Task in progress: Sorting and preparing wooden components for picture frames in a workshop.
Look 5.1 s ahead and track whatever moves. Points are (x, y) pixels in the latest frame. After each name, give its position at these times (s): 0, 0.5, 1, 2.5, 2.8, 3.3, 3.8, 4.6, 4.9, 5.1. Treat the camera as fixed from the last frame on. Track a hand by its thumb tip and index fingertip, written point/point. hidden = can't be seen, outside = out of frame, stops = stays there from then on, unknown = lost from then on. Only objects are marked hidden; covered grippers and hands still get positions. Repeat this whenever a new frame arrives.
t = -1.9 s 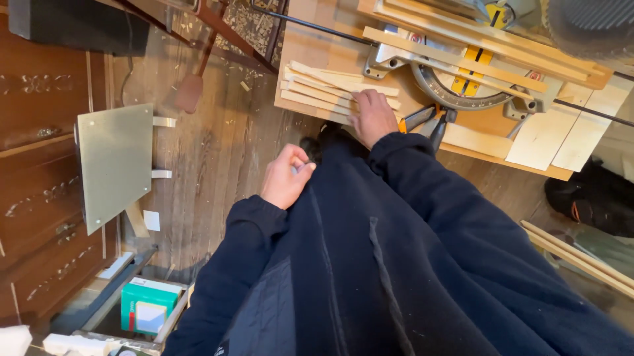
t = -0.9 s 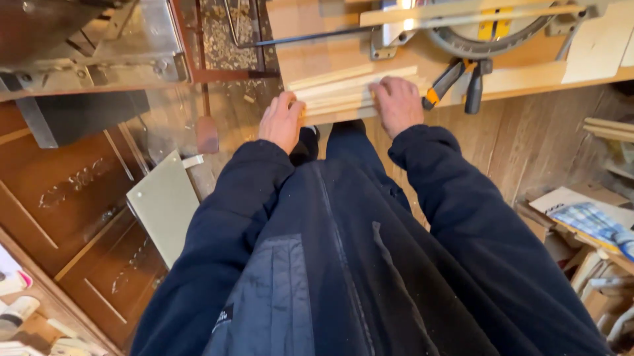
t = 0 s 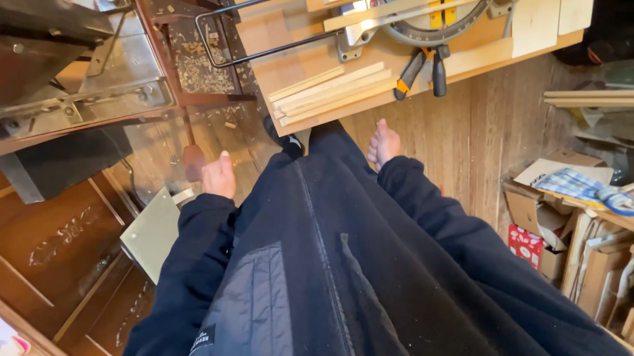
thin pale wooden strip: (307, 84) (307, 84) (307, 84) (301, 79) (297, 76) (297, 76) (297, 76) (311, 73) (238, 48) (234, 56)
left hand: (226, 152)/(228, 169) (230, 170)/(223, 166) (232, 173)/(225, 167) (251, 167)/(246, 161) (248, 171)/(243, 165) (246, 172)/(240, 166) (245, 165)/(241, 160) (277, 91)/(277, 85) (250, 65)/(243, 63) (235, 74)/(230, 72)
right hand: (383, 119)/(382, 138) (336, 108)/(337, 80) (330, 109)/(330, 78) (327, 86)/(328, 83) (327, 112)/(323, 90) (329, 111)/(322, 91) (334, 81)/(333, 71) (355, 138)/(356, 132) (356, 136)/(356, 129) (358, 125)/(357, 121)

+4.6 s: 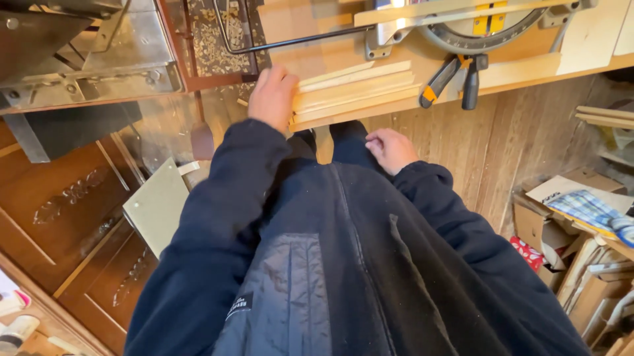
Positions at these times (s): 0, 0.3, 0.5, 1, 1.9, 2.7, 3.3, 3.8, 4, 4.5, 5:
thin pale wooden strip: (333, 74) (259, 37) (253, 46) (263, 55) stops
mitered wooden frame strip: hidden hidden hidden (352, 112) (347, 104) (351, 115) (355, 113) (375, 127) (378, 137) (363, 137) (360, 130)
left hand: (295, 89)/(295, 83) (269, 58)/(261, 54) (252, 65)/(247, 61) (300, 130)/(297, 118) (296, 121)/(291, 108) (295, 121)/(292, 108) (298, 130)/(300, 126) (310, 152)/(312, 148) (309, 151)/(315, 148) (303, 118)/(317, 103) (302, 121)/(304, 104)
right hand: (370, 146)/(371, 139) (371, 144)/(372, 137) (375, 134)/(375, 128) (395, 108)/(398, 89) (398, 94)/(399, 91) (390, 125)/(391, 101) (393, 103)/(394, 97) (400, 123)/(386, 131) (397, 129)/(385, 127) (377, 130)/(367, 127) (370, 129)/(360, 125)

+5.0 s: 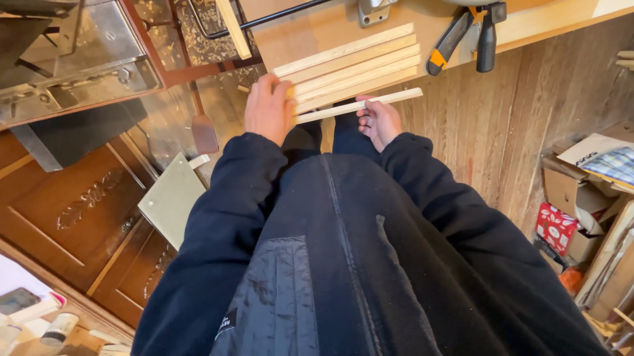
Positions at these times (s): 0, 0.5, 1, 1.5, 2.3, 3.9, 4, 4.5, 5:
mitered wooden frame strip: (359, 106) (353, 106) (364, 112) (373, 119) (350, 117) hidden (522, 0) (405, 55) (390, 63)
left hand: (291, 103)/(291, 83) (280, 96)/(283, 81) (285, 113)/(281, 100) (281, 104)/(285, 105) (279, 104)/(279, 108) (280, 111)/(280, 116) (281, 112)/(281, 116) (284, 110)/(278, 113) (288, 110)/(278, 111)
right hand: (369, 103)/(358, 100) (364, 102)/(353, 95) (380, 107)/(370, 105) (389, 115)/(379, 111) (369, 105)/(364, 112) unknown

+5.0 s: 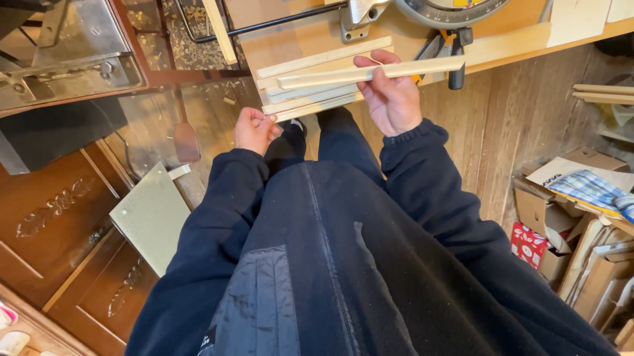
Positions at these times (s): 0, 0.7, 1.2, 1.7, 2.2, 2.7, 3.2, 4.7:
mitered wooden frame strip: (371, 73) (397, 78) (362, 94) (360, 91) (367, 101) (375, 104) (351, 138) (394, 350)
left hand: (274, 118)/(264, 119) (279, 122)/(265, 117) (281, 115)/(265, 120) (280, 107)/(267, 118) (319, 113)/(304, 61) (313, 113)/(301, 66) (307, 159)/(304, 158) (406, 337)/(409, 332)
right hand: (381, 70)/(379, 57) (392, 71)/(383, 70) (369, 104)/(371, 101) (370, 99)/(371, 95) (382, 107)/(379, 100) (386, 115)/(384, 107) (335, 150)/(331, 143) outside

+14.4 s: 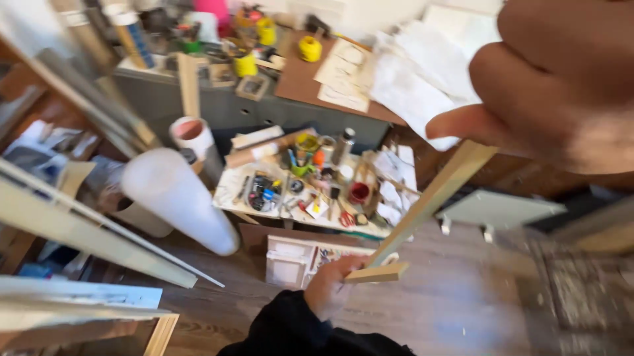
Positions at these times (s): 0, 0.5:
mitered wooden frame strip: (376, 273) outside
long wooden molding strip: (426, 206) outside
left hand: (359, 275)/(371, 262) outside

